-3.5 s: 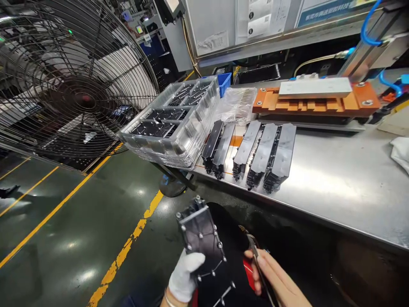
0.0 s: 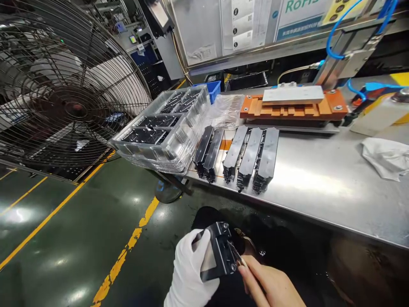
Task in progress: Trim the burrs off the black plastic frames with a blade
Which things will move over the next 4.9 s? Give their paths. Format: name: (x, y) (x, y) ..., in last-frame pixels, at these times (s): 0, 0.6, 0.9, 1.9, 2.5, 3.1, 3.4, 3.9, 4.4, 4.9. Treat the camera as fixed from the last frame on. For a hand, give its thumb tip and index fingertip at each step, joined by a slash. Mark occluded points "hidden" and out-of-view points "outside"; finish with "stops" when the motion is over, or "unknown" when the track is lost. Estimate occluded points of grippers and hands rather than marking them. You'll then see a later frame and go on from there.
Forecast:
black plastic frame with window: (216, 252) (218, 253) (220, 253) (198, 249) (196, 251) (198, 253) (198, 251) (197, 248) (195, 242) (210, 257)
slim metal trimming knife: hidden (248, 260) (250, 281) (250, 296) (261, 254) (263, 289) (252, 293) (252, 287) (241, 284) (256, 270)
left hand: (209, 263)/(206, 234) (211, 266)/(208, 233) (213, 264)/(209, 234) (198, 249)/(220, 233) (195, 257)/(220, 238) (195, 263)/(222, 241) (196, 260)/(220, 239) (196, 257)/(217, 234) (190, 257)/(206, 246) (208, 266)/(222, 265)

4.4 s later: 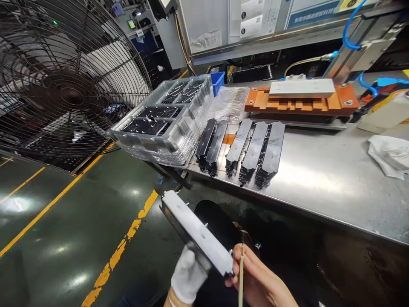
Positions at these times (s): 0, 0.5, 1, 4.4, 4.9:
black plastic frame with window: (196, 234) (211, 248) (211, 249) (175, 240) (172, 250)
slim metal trimming knife: (242, 275) (256, 261) (256, 266) (245, 258) (234, 272)
left hand: (191, 248)/(207, 238) (209, 256)/(223, 255) (209, 260)/(221, 245) (205, 237)/(205, 227) (203, 237)/(208, 229)
right hand: (243, 255)/(233, 260) (232, 285)/(245, 269) (233, 300)/(251, 278) (234, 254)/(226, 256) (226, 249)/(216, 257)

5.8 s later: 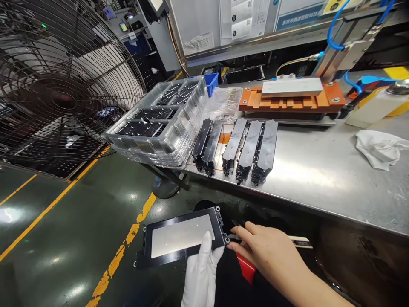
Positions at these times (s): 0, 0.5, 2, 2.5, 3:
black plastic frame with window: (181, 237) (185, 232) (177, 252) (214, 247) (362, 247)
slim metal trimming knife: (272, 240) (268, 238) (262, 243) (275, 244) hidden
left hand: (208, 231)/(206, 222) (209, 232)/(213, 227) (201, 240)/(201, 226) unknown
right hand: (232, 243)/(236, 237) (229, 246)/(239, 242) (235, 251)/(234, 239) (257, 231)/(246, 244) (351, 189)/(333, 187)

